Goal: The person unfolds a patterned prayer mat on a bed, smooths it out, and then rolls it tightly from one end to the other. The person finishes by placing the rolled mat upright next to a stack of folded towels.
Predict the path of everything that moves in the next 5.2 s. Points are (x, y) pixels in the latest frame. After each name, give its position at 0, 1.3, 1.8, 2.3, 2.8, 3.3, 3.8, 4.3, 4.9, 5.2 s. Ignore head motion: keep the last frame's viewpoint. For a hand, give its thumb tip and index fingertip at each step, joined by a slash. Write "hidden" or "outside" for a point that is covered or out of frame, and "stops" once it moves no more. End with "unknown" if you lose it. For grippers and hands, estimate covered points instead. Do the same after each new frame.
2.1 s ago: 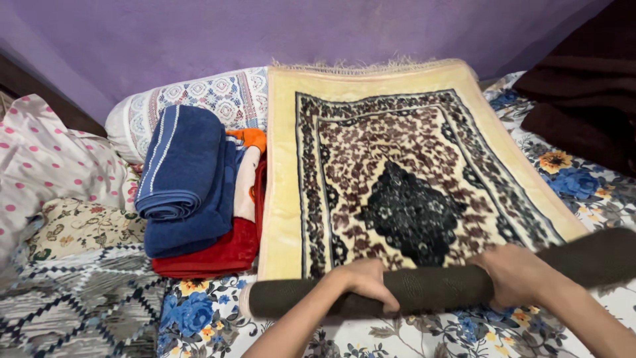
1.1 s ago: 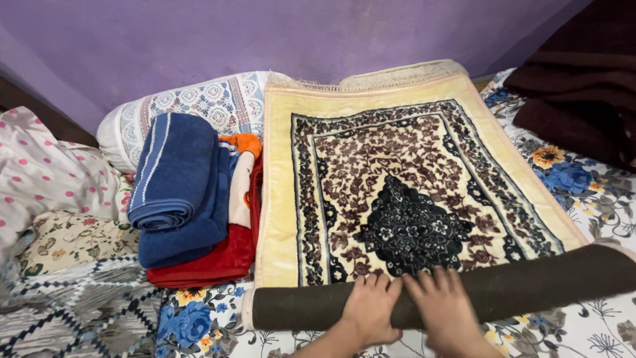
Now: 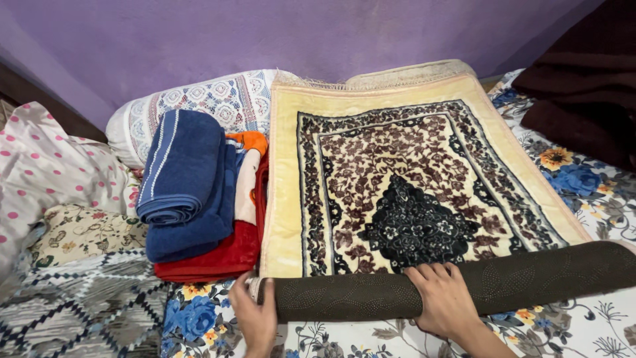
yellow patterned prayer mat with dark backing: (409, 207) (408, 202) (411, 201) (407, 204) (410, 201) (412, 202) (408, 198) (411, 203) (416, 227) (415, 225)
left hand: (271, 280)/(250, 273) (385, 305)/(372, 262) (408, 318)/(400, 273) (408, 320)/(399, 277) (413, 319)/(401, 274) (409, 318)/(403, 271) (408, 314)/(397, 272) (405, 312)/(399, 279) (410, 322)/(408, 287) (401, 340)/(414, 288)
right hand: (419, 315)/(406, 268) (414, 311)/(405, 264) (475, 313)/(463, 252) (539, 284)/(556, 245) (597, 234)/(580, 246) (607, 239)/(593, 261) (488, 282)/(499, 246) (471, 304)/(441, 263) (477, 324)/(462, 307) (478, 323)/(460, 304)

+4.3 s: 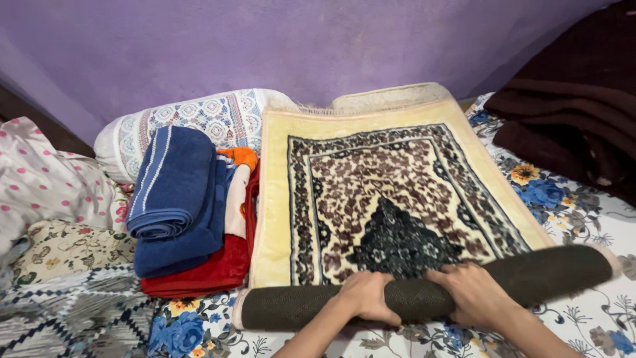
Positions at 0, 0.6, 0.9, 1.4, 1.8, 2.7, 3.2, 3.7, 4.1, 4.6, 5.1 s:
yellow patterned prayer mat with dark backing: (397, 217) (403, 240) (402, 239) (399, 233) (404, 236) (409, 239) (405, 239) (402, 239) (407, 238) (403, 233) (400, 232)
left hand: (395, 325)/(388, 292) (399, 335)/(397, 299) (391, 353)/(402, 301) (395, 348)/(389, 289) (334, 351)/(336, 288) (274, 297)/(260, 283) (251, 297)/(230, 306) (243, 297)/(243, 311) (360, 345)/(357, 294) (361, 340)/(359, 286) (361, 340)/(355, 282)
right hand: (456, 314)/(428, 275) (463, 335)/(449, 318) (464, 333)/(447, 316) (410, 340)/(399, 284) (478, 342)/(473, 273) (379, 356)/(366, 287) (377, 351)/(363, 282) (378, 355)/(368, 285) (386, 355)/(376, 287) (509, 333)/(504, 269) (564, 300)/(572, 251)

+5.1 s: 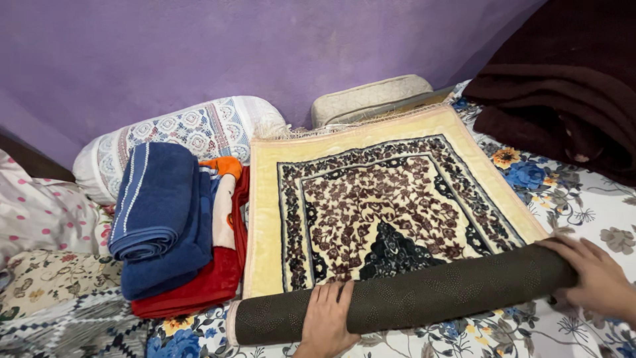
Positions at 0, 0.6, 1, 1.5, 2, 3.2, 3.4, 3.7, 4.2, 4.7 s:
yellow patterned prayer mat with dark backing: (390, 227) (391, 224) (392, 223) (387, 217) (394, 250) (394, 238) (396, 240) stops
left hand: (358, 338)/(348, 280) (358, 336)/(349, 281) (359, 331)/(349, 276) (345, 310)/(349, 280) (349, 336)/(346, 311) (359, 331)/(359, 274) (300, 302)/(288, 279) (243, 285)/(231, 288) (243, 286)/(231, 299) (237, 283)/(232, 296)
right hand: (555, 279)/(559, 230) (568, 237)/(567, 251) (507, 252)/(526, 235) (439, 299)/(416, 258) (450, 324)/(429, 310) (393, 327)/(381, 263) (394, 330)/(383, 264) (392, 329)/(383, 263) (394, 328)/(388, 266) (396, 329)/(388, 266)

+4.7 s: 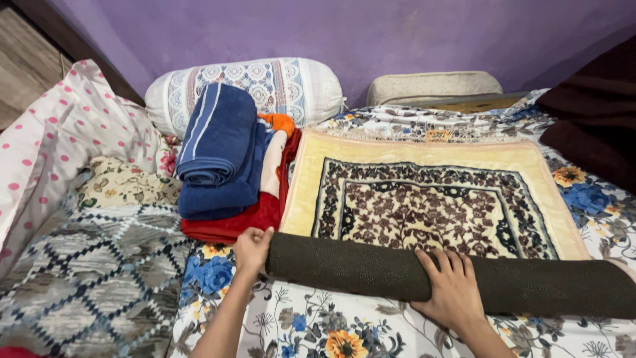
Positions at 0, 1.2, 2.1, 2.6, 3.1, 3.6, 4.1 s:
yellow patterned prayer mat with dark backing: (433, 229) (433, 227) (430, 227) (431, 226) (430, 221) (431, 219) (439, 243)
left hand: (270, 230)/(263, 240) (399, 300)/(399, 249) (396, 299)/(404, 246) (395, 299)/(404, 245) (381, 283)/(401, 237) (382, 286)/(396, 246) (383, 298)/(400, 278)
right hand: (412, 305)/(419, 247) (415, 298)/(419, 247) (597, 265)/(605, 269) (586, 268)/(602, 274) (579, 266)/(627, 264) (470, 294)/(449, 241) (482, 322)/(455, 279)

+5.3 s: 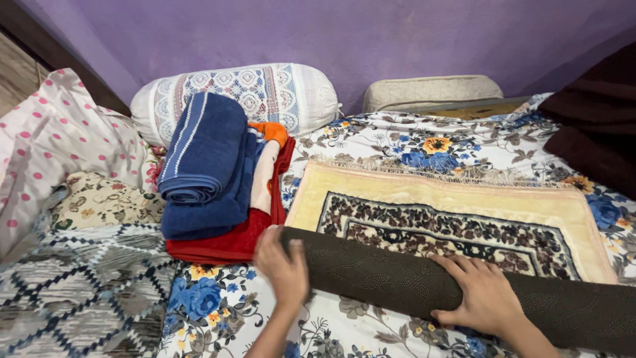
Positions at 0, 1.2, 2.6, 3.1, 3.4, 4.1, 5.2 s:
yellow patterned prayer mat with dark backing: (447, 259) (450, 258) (441, 253) (436, 252) (438, 253) (441, 253) (435, 249)
left hand: (295, 240)/(277, 229) (298, 242)/(285, 228) (425, 275)/(411, 246) (423, 274)/(408, 245) stops
right hand: (437, 316)/(433, 252) (432, 312)/(426, 250) outside outside outside (625, 316)/(626, 309) outside

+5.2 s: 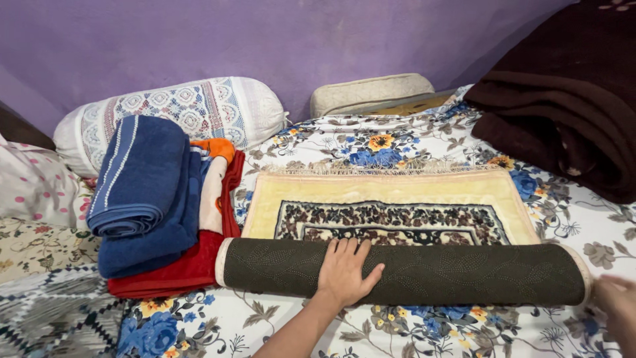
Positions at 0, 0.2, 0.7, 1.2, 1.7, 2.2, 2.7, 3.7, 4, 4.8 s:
yellow patterned prayer mat with dark backing: (396, 243) (398, 243) (406, 239) (408, 236) (415, 259) (412, 257) (412, 255) (402, 249) (403, 254) (405, 248)
left hand: (383, 267)/(366, 242) (384, 267)/(368, 241) (369, 276)/(372, 245) (341, 275)/(353, 234) (343, 299)/(357, 251) (345, 301)/(354, 252) (347, 271)/(349, 249) (302, 208)/(299, 204) (377, 253)/(392, 238) (380, 215)/(373, 211)
right hand: (582, 277)/(596, 277) (500, 245)/(531, 231) (380, 295)/(379, 234) (385, 277)/(382, 241) (471, 240)/(494, 220) (538, 231)/(562, 238) (371, 301)/(364, 244) (362, 294)/(356, 240) (365, 295)/(359, 242) (360, 294)/(356, 241)

